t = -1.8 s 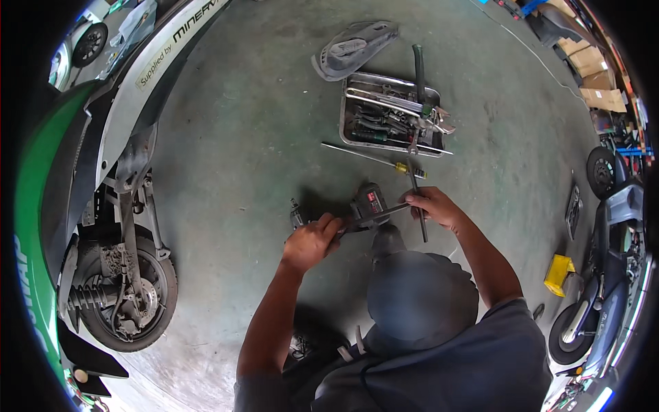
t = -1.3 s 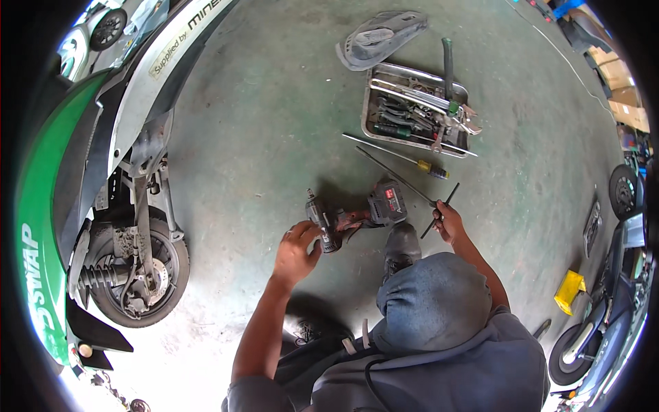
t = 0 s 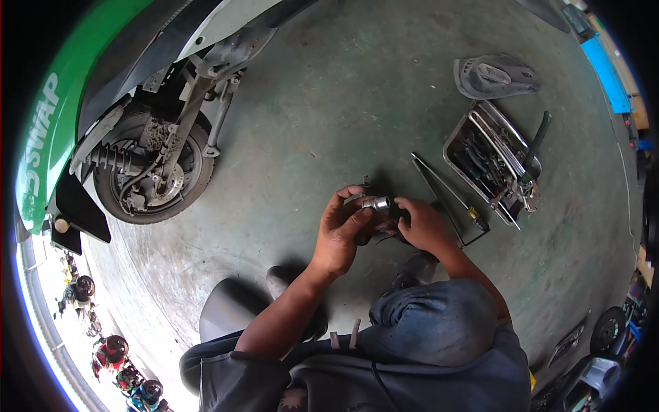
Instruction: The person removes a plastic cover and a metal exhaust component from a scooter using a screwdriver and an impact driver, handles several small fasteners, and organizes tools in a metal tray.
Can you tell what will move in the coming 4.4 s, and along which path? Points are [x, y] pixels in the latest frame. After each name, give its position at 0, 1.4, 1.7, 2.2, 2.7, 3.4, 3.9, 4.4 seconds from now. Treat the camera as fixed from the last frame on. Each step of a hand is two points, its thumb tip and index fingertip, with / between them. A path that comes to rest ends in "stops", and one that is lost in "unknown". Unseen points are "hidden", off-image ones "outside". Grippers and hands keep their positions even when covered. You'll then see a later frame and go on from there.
black and red cordless impact driver: [383, 219] [411, 210] [441, 164] [364, 139] [323, 141] [335, 129] [309, 141] [316, 132]
chrome socket: [377, 204] [309, 191] [323, 123] [272, 109] [275, 88] [282, 92] [275, 89] [268, 86]
left hand: [368, 211]/[364, 191] [314, 191]/[317, 182] [328, 120]/[334, 120] [246, 108]/[239, 103] [255, 90]/[256, 85] [254, 91]/[254, 83] [256, 96]/[254, 91] [255, 96]/[256, 90]
right hand: [403, 223]/[397, 193] [388, 233]/[379, 206] [425, 135]/[390, 139] [329, 157]/[328, 155] [286, 136]/[286, 138] [305, 128]/[303, 113] [268, 129]/[270, 144] [274, 127]/[279, 124]

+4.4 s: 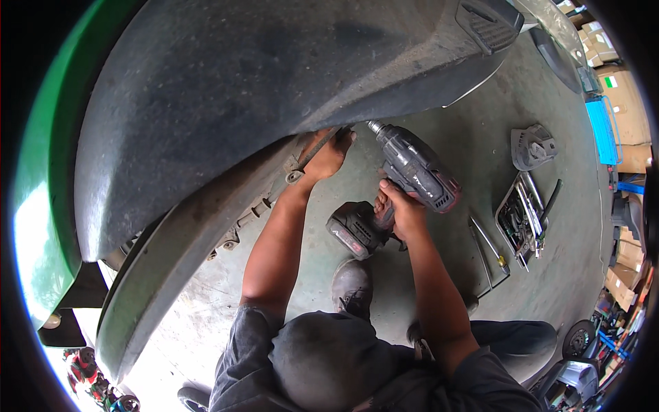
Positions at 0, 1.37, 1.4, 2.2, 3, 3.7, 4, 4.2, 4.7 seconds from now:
black and red cordless impact driver: [402, 185] [373, 179] [368, 180] [392, 189] [393, 189] [404, 196] [421, 215] [432, 226] [447, 242]
chrome socket: [374, 127] [330, 119] [326, 117] [358, 120] [362, 121] [366, 129] [391, 165] [401, 179] [426, 205]
dirty metal scooter center stand: hidden hidden hidden [345, 121] [347, 122] [351, 124] [357, 143] [354, 149] [373, 149]
left hand: [354, 134]/[349, 124] [344, 125]/[337, 115] [343, 123]/[336, 111] [351, 127]/[343, 110] [352, 133]/[347, 106] [353, 143]/[333, 108] [370, 171]/[358, 135] [371, 173]/[369, 148] [390, 183]/[393, 162]
right hand: [382, 183]/[380, 177] [356, 194]/[366, 180] [351, 193]/[363, 177] [363, 189]/[365, 195] [361, 188]/[363, 192] [375, 200]/[376, 196] [402, 220]/[404, 225] [419, 223]/[418, 223] [445, 243]/[447, 243]

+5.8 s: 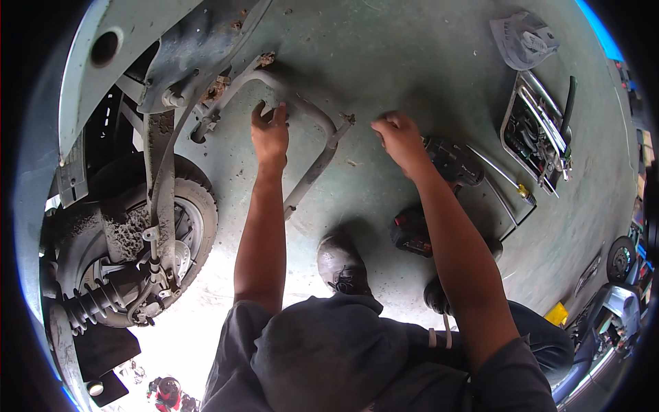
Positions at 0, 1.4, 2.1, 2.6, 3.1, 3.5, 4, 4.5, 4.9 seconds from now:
chrome socket: hidden [346, 254] [420, 168] hidden hidden hidden [394, 187] [338, 186] [338, 186]
dirty metal scooter center stand: [304, 106] [352, 130] [332, 204] [339, 206] [347, 206] [335, 200] [319, 169] [288, 149] [252, 157]
left hand: [285, 103]/[267, 101] [358, 166]/[363, 146] [329, 252]/[332, 213] [335, 268]/[332, 225] [339, 269]/[335, 222] [331, 263]/[325, 215] [296, 222]/[298, 192] [261, 203]/[246, 174] [249, 196]/[225, 177]
right hand: [374, 125]/[375, 125] [332, 249]/[335, 242] [352, 194]/[348, 164] [348, 135]/[383, 148] [357, 137]/[397, 151] [374, 140]/[366, 133] [389, 193]/[390, 182] [476, 170]/[474, 178] [521, 148]/[531, 144]

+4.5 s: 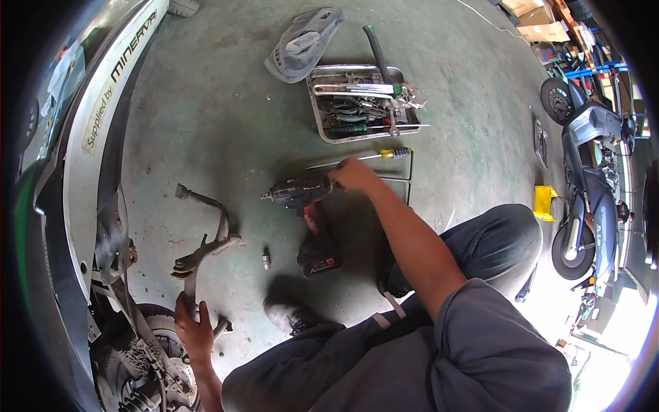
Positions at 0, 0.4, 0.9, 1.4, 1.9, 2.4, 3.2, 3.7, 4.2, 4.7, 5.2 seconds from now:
black and red cordless impact driver: [310, 211] [310, 211] [310, 211] [310, 211] [310, 211] [310, 211] [313, 211] [317, 216] [283, 242] [292, 236] [294, 255]
chrome socket: [267, 259] [267, 259] [267, 259] [267, 259] [251, 266] [226, 292] [220, 289] [218, 285] [223, 288] [237, 278] [260, 279]
dirty metal scooter center stand: [196, 263] [180, 280] [194, 271] [202, 273] [203, 261] [203, 265] [199, 272] [204, 284] [203, 283] [207, 278] [216, 282]
left hand: [200, 305]/[182, 292] [190, 304]/[172, 301] [196, 279]/[183, 283] [213, 271]/[184, 264] [224, 290]/[209, 285] [237, 293]/[219, 279] [229, 292]/[210, 284] [227, 293]/[210, 286] [230, 295]/[215, 288] [240, 289]/[227, 284] [262, 294]/[240, 283]
right hand: [332, 175]/[338, 181] [368, 121]/[375, 110] [356, 110]/[369, 107] [315, 217]/[321, 209] [249, 268]/[249, 269] [229, 277]/[226, 285] [305, 198]/[308, 206] [309, 205]/[311, 218] [287, 250]/[282, 240] [296, 253]/[293, 241] [293, 265]/[297, 260]

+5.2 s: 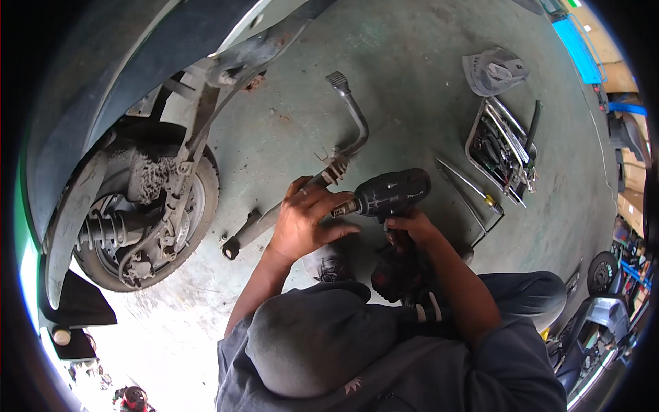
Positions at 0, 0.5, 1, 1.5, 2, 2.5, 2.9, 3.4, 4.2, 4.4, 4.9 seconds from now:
black and red cordless impact driver: [394, 214] [424, 214] [422, 213] [446, 222] [446, 222] [446, 222] [446, 222] [446, 222] hidden hidden hidden
chrome socket: [344, 209] [392, 189] [387, 191] [388, 196] hidden hidden hidden hidden hidden hidden hidden
dirty metal scooter center stand: [319, 180] [311, 144] [353, 139] [369, 157] [611, 71] [485, 24] [407, 23] [407, 23] hidden hidden hidden
left hand: [351, 223]/[345, 200] [305, 168]/[295, 152] [347, 172]/[350, 154] [348, 199]/[341, 187] unknown
right hand: [386, 222]/[386, 219] [410, 209]/[412, 216] [418, 221]/[421, 228] [499, 262]/[493, 258] [558, 351]/[553, 353] [626, 138]/[621, 136] unknown

